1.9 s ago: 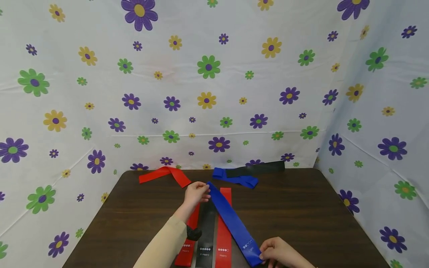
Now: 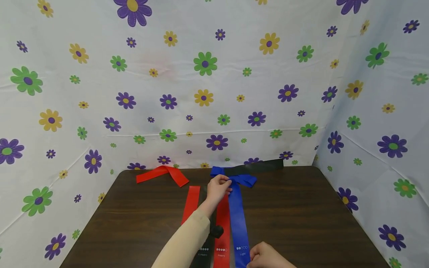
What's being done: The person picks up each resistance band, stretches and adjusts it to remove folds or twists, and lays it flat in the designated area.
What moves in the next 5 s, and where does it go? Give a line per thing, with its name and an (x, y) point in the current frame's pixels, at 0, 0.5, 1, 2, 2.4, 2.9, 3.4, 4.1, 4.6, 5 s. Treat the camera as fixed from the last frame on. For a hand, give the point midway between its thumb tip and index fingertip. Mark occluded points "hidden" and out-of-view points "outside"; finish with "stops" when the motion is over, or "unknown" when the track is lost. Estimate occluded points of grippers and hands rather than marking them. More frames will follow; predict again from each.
blue resistance band: (238, 218) (240, 220) (240, 221) (242, 226) (242, 224) (241, 224) (240, 225) (240, 224) (239, 218) (239, 218)
left hand: (230, 182) (235, 185) (235, 186) (240, 198) (239, 193) (238, 191) (240, 197) (242, 204) (231, 205) (226, 207)
right hand: outside outside outside outside outside outside outside outside (253, 227) (248, 198)

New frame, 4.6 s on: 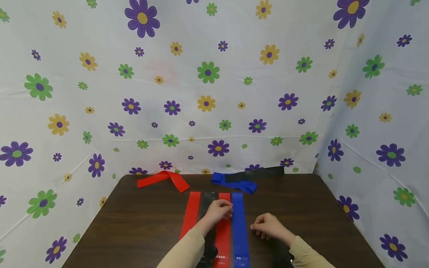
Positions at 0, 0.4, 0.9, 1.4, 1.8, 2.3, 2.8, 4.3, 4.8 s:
black resistance band: (255, 175) (255, 175) (255, 175) (255, 175) (254, 174) (255, 174) (255, 178) (254, 185) (250, 187)
blue resistance band: (234, 185) (234, 185) (234, 185) (234, 185) (229, 183) (226, 182) (226, 177) (233, 175) (234, 173)
left hand: (232, 209) (227, 212) (224, 215) (225, 215) (224, 214) (224, 213) (224, 214) (234, 204) (230, 199)
right hand: (253, 232) (248, 204) (243, 191) (236, 190) (235, 189) (237, 187) (237, 197) (237, 210) (243, 207)

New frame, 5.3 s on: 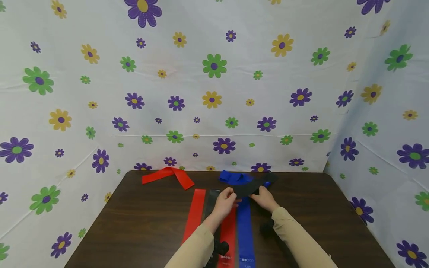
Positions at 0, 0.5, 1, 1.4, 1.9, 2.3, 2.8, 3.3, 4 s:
black resistance band: (254, 185) (251, 184) (251, 185) (255, 183) (253, 184) (254, 175) (256, 184) (257, 187) (254, 206)
blue resistance band: (243, 179) (249, 181) (257, 185) stops
left hand: (234, 198) (233, 194) (239, 193) (242, 187) (247, 181) (250, 171) (252, 179) (251, 191) (235, 234)

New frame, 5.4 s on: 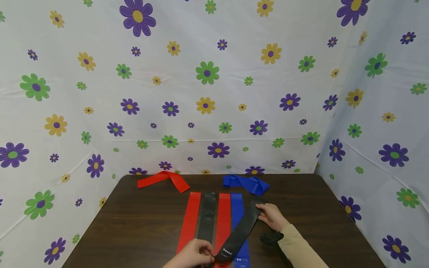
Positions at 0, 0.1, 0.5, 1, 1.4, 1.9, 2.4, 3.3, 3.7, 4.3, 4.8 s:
black resistance band: (241, 232) (241, 232) (242, 231) (240, 231) (242, 230) (246, 231) (252, 230) (253, 227) stops
left hand: (214, 262) (213, 261) (214, 263) (213, 262) (219, 267) outside outside outside outside outside outside
right hand: (258, 207) (257, 207) (259, 206) (259, 206) (255, 206) (257, 206) (257, 203) (254, 198) (253, 197) stops

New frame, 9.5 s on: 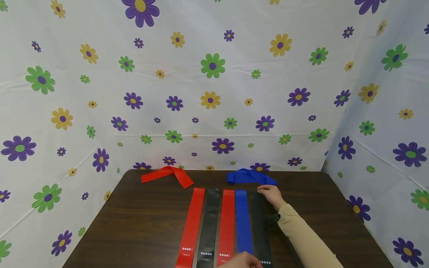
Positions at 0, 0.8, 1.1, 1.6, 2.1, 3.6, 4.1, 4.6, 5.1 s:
blue resistance band: (251, 176) (251, 176) (249, 176) (250, 175) (248, 175) (235, 209) (233, 221) stops
left hand: outside (252, 215) (239, 197) (233, 191) (232, 187) (198, 210) (197, 231) (191, 229) (195, 226)
right hand: (259, 191) (269, 186) (270, 185) (270, 185) (268, 187) (270, 207) (268, 216) stops

